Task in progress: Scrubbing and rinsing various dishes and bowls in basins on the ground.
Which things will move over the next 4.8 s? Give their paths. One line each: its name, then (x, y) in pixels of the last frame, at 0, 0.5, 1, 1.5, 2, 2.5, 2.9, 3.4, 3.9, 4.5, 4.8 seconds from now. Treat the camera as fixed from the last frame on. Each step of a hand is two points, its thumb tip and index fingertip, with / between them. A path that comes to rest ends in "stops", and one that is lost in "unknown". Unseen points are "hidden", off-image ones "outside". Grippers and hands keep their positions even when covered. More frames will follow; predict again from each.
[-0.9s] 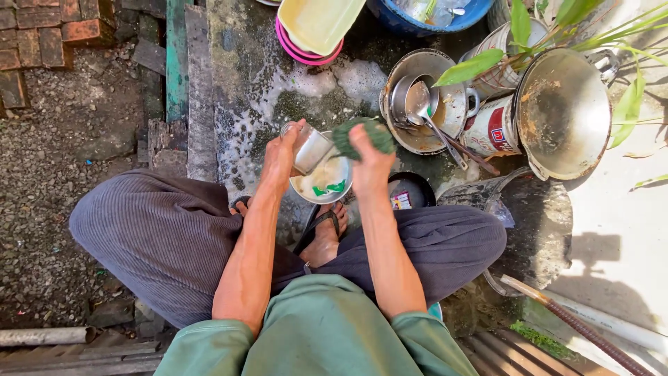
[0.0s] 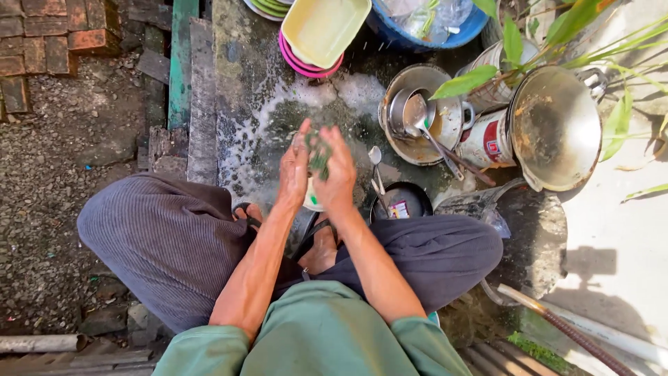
small steel cup: (311, 149) (316, 142) (319, 166) (316, 161) (314, 161) (322, 154) (320, 149) (309, 155) (292, 150) (296, 141) (303, 142)
green scouring pad: (320, 155) (338, 152) (338, 154) (325, 177) (327, 169) (354, 148) (339, 153) (320, 180) (310, 186) (324, 151) (325, 157)
left hand: (299, 134)/(302, 118) (284, 127)/(298, 108) (304, 140)/(322, 151) (300, 138)/(313, 147) (302, 140)/(311, 146) (328, 155)/(317, 134) (307, 157)/(310, 124) (305, 139)/(307, 130) (277, 131)/(273, 127) (295, 131)/(285, 121) (303, 137)/(296, 126)
right hand: (314, 154)/(313, 137) (338, 138)/(333, 134) (325, 161)/(328, 147) (316, 188)/(322, 162) (302, 180)/(321, 172) (339, 156)/(350, 144) (316, 168)/(338, 136) (323, 157)/(319, 159) (321, 191)/(314, 169) (316, 160)/(311, 140) (307, 164)/(308, 137)

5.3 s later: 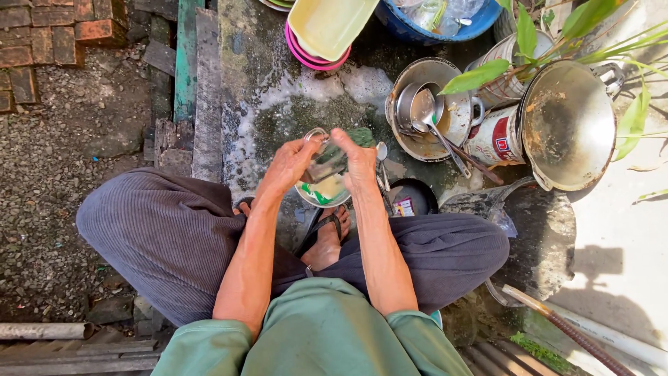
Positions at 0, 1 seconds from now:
small steel cup: (324, 160) (314, 132)
green scouring pad: (355, 142) (327, 164)
left hand: (316, 141)/(319, 136) (295, 126)/(294, 107)
right hand: (336, 135)/(338, 132) (317, 161)/(327, 143)

